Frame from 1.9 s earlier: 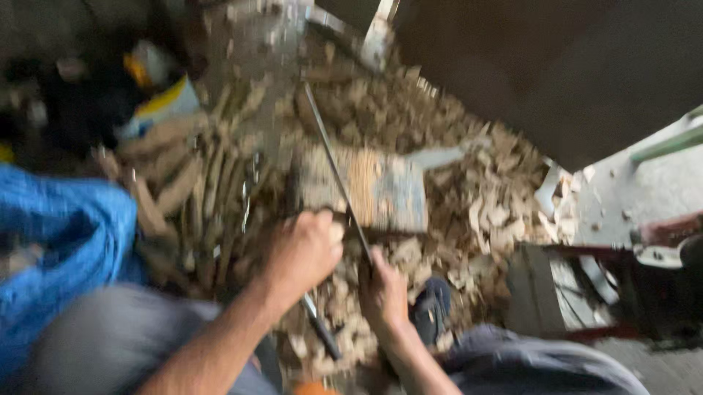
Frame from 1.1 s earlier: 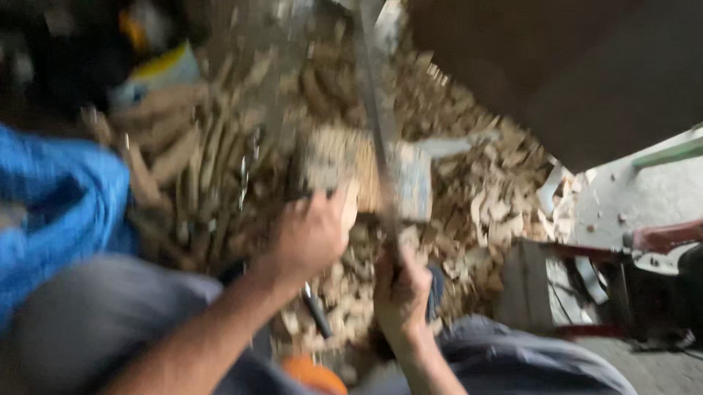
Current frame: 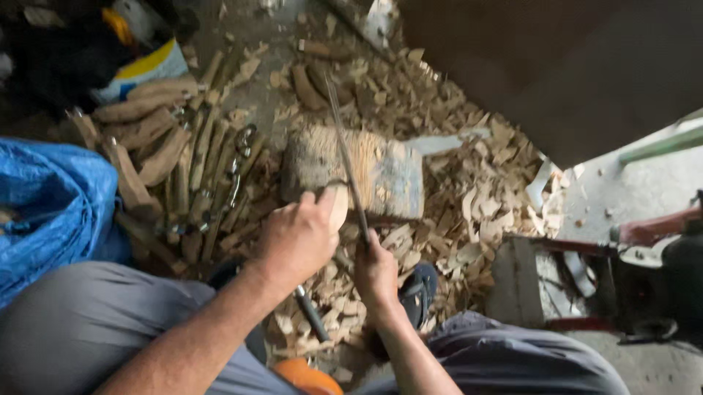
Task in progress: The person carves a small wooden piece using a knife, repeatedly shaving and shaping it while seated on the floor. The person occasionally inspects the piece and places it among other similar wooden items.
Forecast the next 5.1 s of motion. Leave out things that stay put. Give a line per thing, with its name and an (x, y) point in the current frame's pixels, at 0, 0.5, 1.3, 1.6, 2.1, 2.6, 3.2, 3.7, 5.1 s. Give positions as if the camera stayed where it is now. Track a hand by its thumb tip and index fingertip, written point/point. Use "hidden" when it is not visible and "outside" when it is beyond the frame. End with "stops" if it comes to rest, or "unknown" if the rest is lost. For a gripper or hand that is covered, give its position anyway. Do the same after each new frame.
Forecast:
long machete knife with red handle: (354, 187) (351, 191) (364, 191) (350, 183) (377, 203) (368, 203) (371, 201) (360, 194) (356, 164)
pale carved wooden handle piece: (333, 208) (333, 220) (330, 222) (325, 208) (325, 214) (333, 208) (340, 205) (329, 222) (325, 204)
left hand: (325, 225)/(329, 190) (328, 222)/(330, 193) (326, 223)/(325, 201) (320, 227)/(323, 190) (328, 247)/(312, 218) (344, 233)/(338, 183) (341, 242)/(326, 198) (337, 238)/(333, 210) (326, 232)/(322, 217)
right hand: (368, 235)/(365, 242) (363, 238)/(365, 237) (371, 236)/(371, 237) (358, 239)/(360, 237) (369, 245)/(365, 246) (359, 244)/(355, 246) (362, 245)/(356, 243) (365, 250)/(364, 249) (369, 248)/(367, 249)

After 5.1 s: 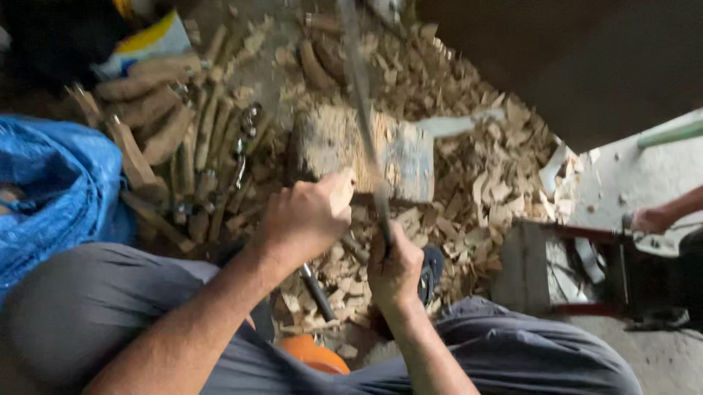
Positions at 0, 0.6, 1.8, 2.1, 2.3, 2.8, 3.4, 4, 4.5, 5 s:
long machete knife with red handle: (371, 154) (357, 191) (384, 194) (377, 193) (379, 193) (378, 194) (382, 174) (358, 180) (342, 175) (351, 173)
pale carved wooden handle piece: (338, 194) (337, 220) (340, 196) (337, 195) (344, 207) (342, 195) (328, 208) (331, 214) (330, 204) (337, 205)
left hand: (339, 223)/(335, 207) (349, 225)/(340, 206) (335, 226)/(326, 183) (343, 220)/(335, 174) (355, 216)/(350, 176) (362, 228)/(352, 180) (321, 185)/(337, 184) (327, 189)/(341, 203) (325, 180)/(345, 176) (328, 191)/(338, 188)
right hand: (382, 241)/(379, 241) (373, 238)/(372, 231) (374, 228)/(370, 235) (370, 233)/(364, 237) (370, 235)/(364, 237) (371, 237)/(366, 234) (375, 239)/(370, 236) (365, 236)/(366, 232) (364, 240)/(362, 235) (359, 246)/(358, 248)

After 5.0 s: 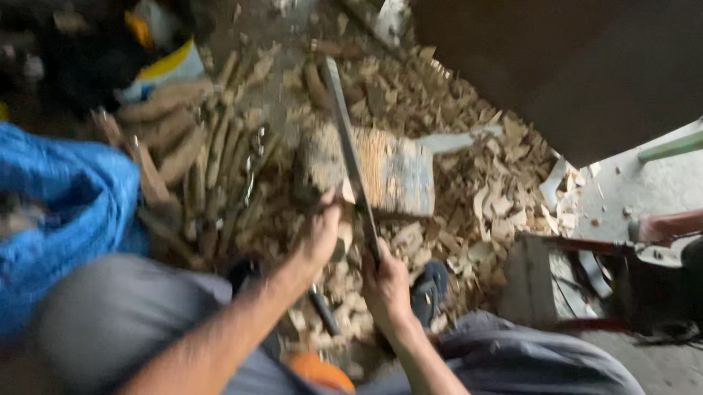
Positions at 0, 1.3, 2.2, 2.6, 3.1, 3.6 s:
long machete knife with red handle: (357, 187) (410, 171) (367, 176) (363, 184) (360, 199) (350, 192)
pale carved wooden handle piece: (344, 217) (342, 219) (340, 218) (341, 214) (335, 224) (329, 225)
left hand: (335, 204)/(345, 201) (338, 207)/(348, 204) (335, 191)/(338, 182) (338, 205)/(344, 223) (333, 195)/(339, 196) (330, 201)/(341, 211)
right hand: (365, 256)/(365, 257) (395, 270)/(389, 282) (379, 250)/(374, 243) (371, 258)/(366, 254) (370, 244)/(366, 242) (363, 248)/(358, 244)

